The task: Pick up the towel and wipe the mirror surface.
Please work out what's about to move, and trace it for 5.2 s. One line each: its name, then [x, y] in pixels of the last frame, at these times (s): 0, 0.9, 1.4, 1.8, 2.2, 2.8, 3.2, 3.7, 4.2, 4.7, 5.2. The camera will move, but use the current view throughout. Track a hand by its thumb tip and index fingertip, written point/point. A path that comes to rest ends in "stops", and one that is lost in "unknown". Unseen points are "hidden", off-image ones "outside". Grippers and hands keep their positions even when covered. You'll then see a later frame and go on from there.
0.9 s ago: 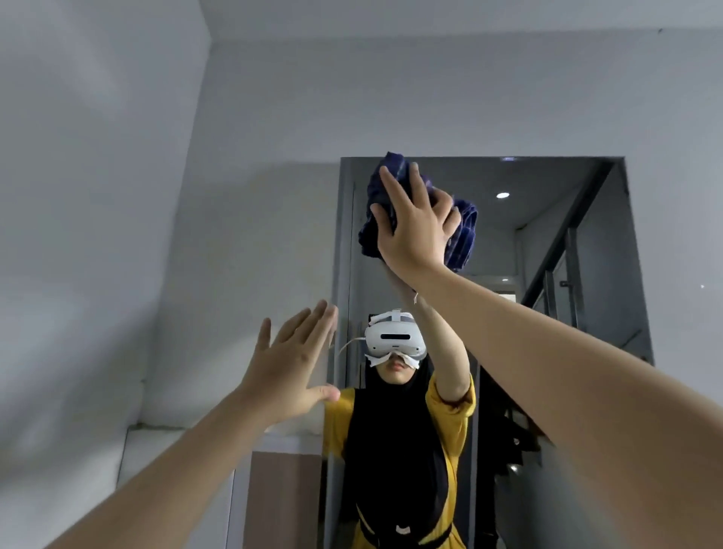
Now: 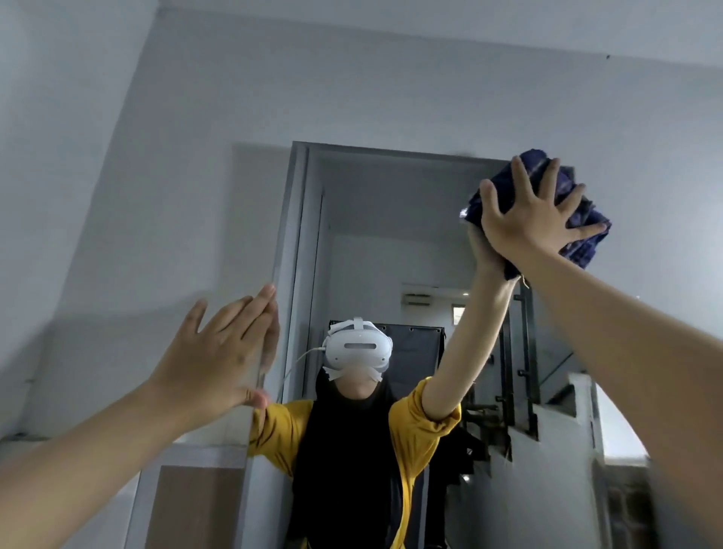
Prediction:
blue plaid towel: [538, 212] [369, 260] [558, 302] [382, 314] [320, 355] [565, 437] [377, 435] [370, 479] [542, 544] [323, 534] outside
left hand: [256, 424]/[254, 313] [244, 501]/[263, 362] [253, 501]/[266, 371] outside/[254, 416] outside/[255, 468] outside/[256, 463] outside/[243, 515] outside outside outside outside
right hand: [487, 182]/[517, 161] [312, 289]/[305, 241] [503, 275]/[537, 247] [315, 306]/[345, 259] [264, 404]/[257, 344] [502, 410]/[536, 369] [305, 439]/[334, 379] [311, 535]/[303, 464] [475, 545]/[493, 480] outside/[269, 489] outside

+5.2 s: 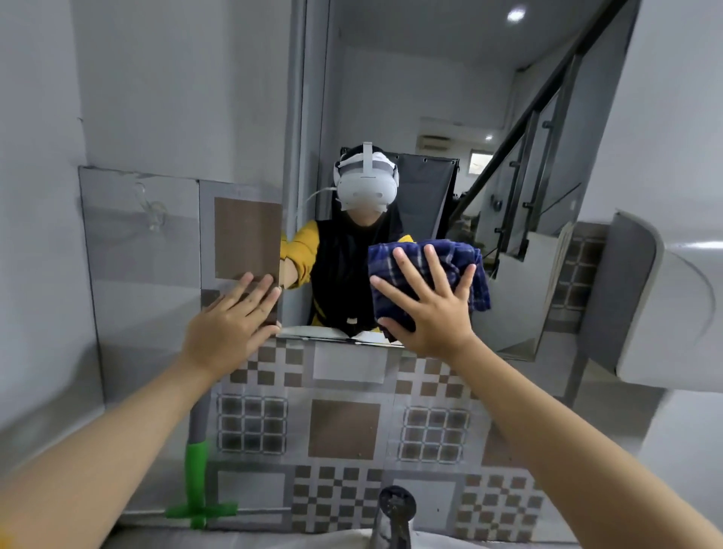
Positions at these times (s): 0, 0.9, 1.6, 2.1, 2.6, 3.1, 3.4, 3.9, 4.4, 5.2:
blue plaid towel: [429, 283] [341, 307] [254, 351] [155, 360] [124, 353] [138, 269] [141, 232] [142, 249] [144, 226] [144, 247]
left hand: [276, 324]/[271, 292] [237, 324]/[231, 275] [232, 280]/[247, 266] [158, 312]/[160, 273] [103, 301]/[94, 292] [50, 204]/[96, 200] [70, 163]/[103, 165] [114, 194]/[131, 180] [94, 154]/[118, 151] [124, 186]/[138, 175]
right hand: [383, 312]/[379, 272] [290, 311]/[311, 277] [244, 329]/[252, 297] [179, 299]/[177, 285] [150, 284]/[143, 261] [179, 210]/[154, 205] [183, 172]/[162, 165] [159, 196]/[153, 193] [179, 160]/[157, 162] [141, 189]/[150, 187]

